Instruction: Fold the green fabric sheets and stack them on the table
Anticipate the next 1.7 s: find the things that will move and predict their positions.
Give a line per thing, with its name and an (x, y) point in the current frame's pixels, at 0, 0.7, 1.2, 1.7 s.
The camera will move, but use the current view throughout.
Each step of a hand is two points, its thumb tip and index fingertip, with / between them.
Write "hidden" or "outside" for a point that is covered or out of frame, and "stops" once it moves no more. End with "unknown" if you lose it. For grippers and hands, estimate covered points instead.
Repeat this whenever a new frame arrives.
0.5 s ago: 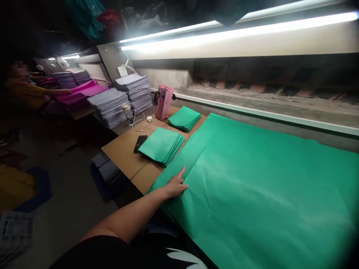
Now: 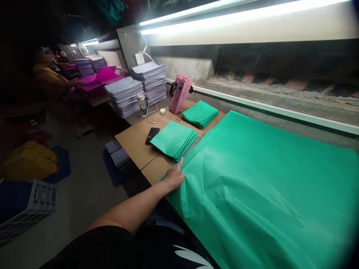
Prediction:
green fabric sheet: (247, 187) (253, 195) (257, 197) (252, 195)
left hand: (182, 174)/(181, 159) (228, 181)/(235, 166) unknown

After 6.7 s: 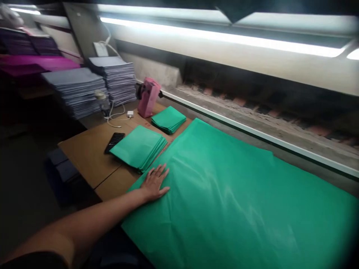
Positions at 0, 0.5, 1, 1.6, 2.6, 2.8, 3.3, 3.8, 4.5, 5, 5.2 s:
green fabric sheet: (210, 202) (201, 196) (188, 187) (181, 185) (183, 185) (183, 189) (196, 191) (210, 192) (202, 182) stops
left hand: (167, 187)/(169, 170) (169, 183)/(170, 169) (170, 175)/(169, 172) (159, 173)/(161, 175) stops

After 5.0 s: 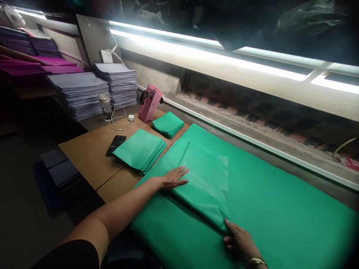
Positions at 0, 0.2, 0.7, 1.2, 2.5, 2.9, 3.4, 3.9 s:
green fabric sheet: (202, 181) (202, 180) (203, 184) (201, 183) (195, 208) (204, 201) (202, 194) (199, 194)
left hand: (188, 182)/(188, 171) (187, 182)/(189, 172) (185, 183)/(186, 175) (171, 205)/(179, 188) (161, 207)/(171, 203) (177, 192)/(171, 194) (178, 179)/(170, 182) (186, 170)/(188, 158)
right hand: (224, 219)/(225, 227) (225, 218)/(226, 228) (164, 206)/(170, 191) (215, 225)/(221, 211) (236, 253)/(230, 235) (233, 242)/(227, 237) (227, 221)/(228, 231) (224, 222)/(225, 233)

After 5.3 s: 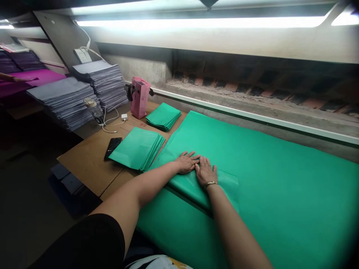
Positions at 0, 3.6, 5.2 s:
green fabric sheet: (202, 182) hidden (134, 146)
green fabric sheet: (252, 183) (215, 174) (205, 179)
right hand: (198, 164)/(202, 158) outside unknown

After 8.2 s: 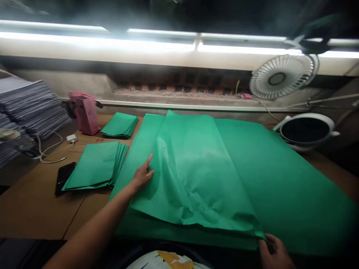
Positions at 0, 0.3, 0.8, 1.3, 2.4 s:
green fabric sheet: (194, 172) (185, 175) (179, 169) stops
left hand: (154, 170)/(150, 155) (139, 177)/(136, 160) (208, 184)/(211, 172) (213, 185)/(213, 172) unknown
right hand: (259, 234)/(262, 234) (254, 236)/(258, 229) (267, 247)/(261, 234) (261, 242)/(268, 245) (259, 232)/(266, 244)

